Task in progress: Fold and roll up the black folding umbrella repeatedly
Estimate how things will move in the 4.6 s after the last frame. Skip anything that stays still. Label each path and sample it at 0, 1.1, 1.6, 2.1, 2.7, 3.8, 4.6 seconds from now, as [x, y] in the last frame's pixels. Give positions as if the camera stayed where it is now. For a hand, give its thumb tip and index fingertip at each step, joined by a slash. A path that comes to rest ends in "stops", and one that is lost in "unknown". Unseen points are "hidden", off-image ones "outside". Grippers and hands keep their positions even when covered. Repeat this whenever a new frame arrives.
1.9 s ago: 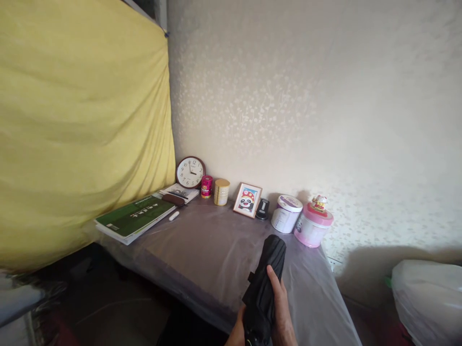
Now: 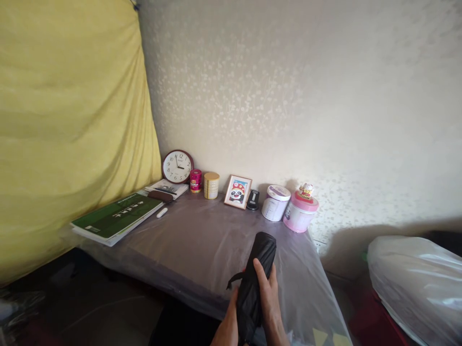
left hand: [245, 345]/[239, 287] [250, 342]/[240, 286] [249, 326]/[236, 275] [239, 312]/[247, 276] [238, 309]/[250, 280] [232, 324]/[235, 282] [232, 326]/[237, 281]
right hand: [257, 261]/[260, 256] [256, 264]/[256, 260] [256, 265]/[254, 265] [257, 272]/[262, 262] [265, 285]/[263, 285] [263, 264]/[257, 261] [262, 274]/[257, 269]

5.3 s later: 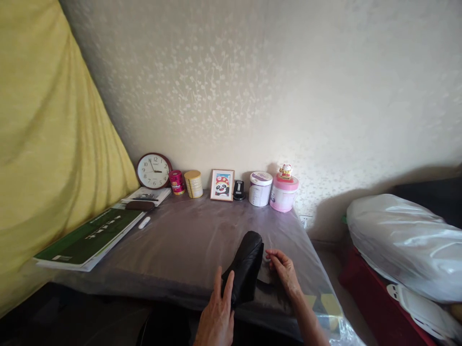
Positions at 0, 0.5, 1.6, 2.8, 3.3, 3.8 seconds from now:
black folding umbrella: [243, 267] [244, 267] [234, 266] [235, 239] [239, 247] [243, 253]
left hand: [223, 312]/[233, 272] [224, 312]/[234, 275] [212, 288]/[212, 263] [221, 272]/[216, 275] unknown

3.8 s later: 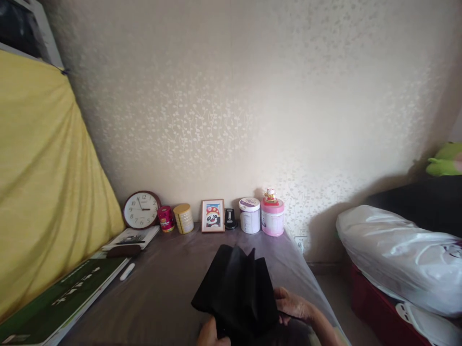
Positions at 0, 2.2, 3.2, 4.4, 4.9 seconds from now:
black folding umbrella: [237, 291] [249, 303] stops
right hand: [268, 306]/[272, 314] [232, 276]/[227, 276] [247, 253]/[245, 253] [234, 271]/[235, 269] [231, 276]/[231, 274]

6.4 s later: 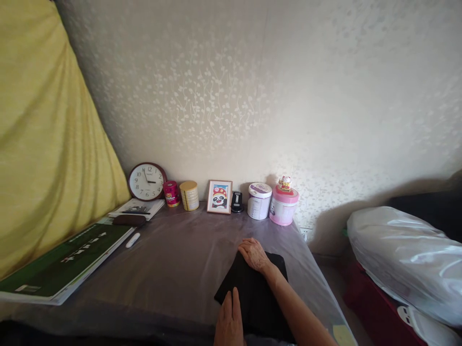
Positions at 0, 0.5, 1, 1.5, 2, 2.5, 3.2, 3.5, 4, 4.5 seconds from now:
left hand: [230, 338]/[234, 290] [231, 339]/[235, 290] [232, 342]/[234, 290] [232, 341]/[233, 292] [230, 334]/[231, 299] [243, 330]/[242, 289] [229, 336]/[235, 288] [231, 339]/[233, 288] stops
right hand: [240, 248]/[237, 252] [282, 258]/[283, 256] [275, 274]/[275, 268] [244, 251]/[245, 245] [231, 262]/[231, 251] [229, 268]/[224, 265] [239, 250]/[234, 252] [261, 241]/[258, 238] [279, 262]/[277, 266] [275, 263]/[274, 273]

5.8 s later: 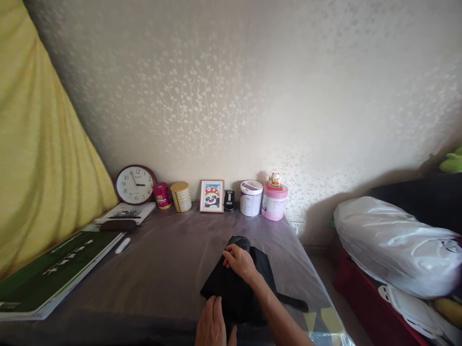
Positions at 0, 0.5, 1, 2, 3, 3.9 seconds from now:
left hand: [224, 323]/[221, 297] [228, 323]/[232, 284] [226, 326]/[229, 281] [225, 322]/[225, 281] stops
right hand: [226, 252]/[224, 252] [223, 269]/[218, 271] [231, 243]/[225, 245] [259, 241]/[257, 239] [264, 255]/[267, 267] [245, 232]/[242, 239]

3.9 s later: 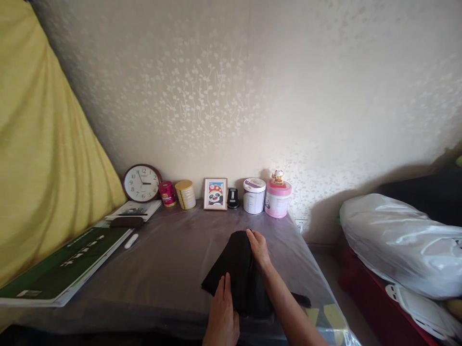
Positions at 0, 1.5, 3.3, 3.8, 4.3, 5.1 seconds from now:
black folding umbrella: [240, 274] [236, 272] [245, 271] [255, 277] [256, 277] [261, 282]
left hand: [228, 316]/[227, 277] [225, 324]/[230, 277] [223, 294]/[222, 282] [236, 301]/[232, 284] [234, 310]/[229, 276] [237, 315]/[232, 280]
right hand: [247, 229]/[245, 236] [226, 257]/[221, 259] unknown

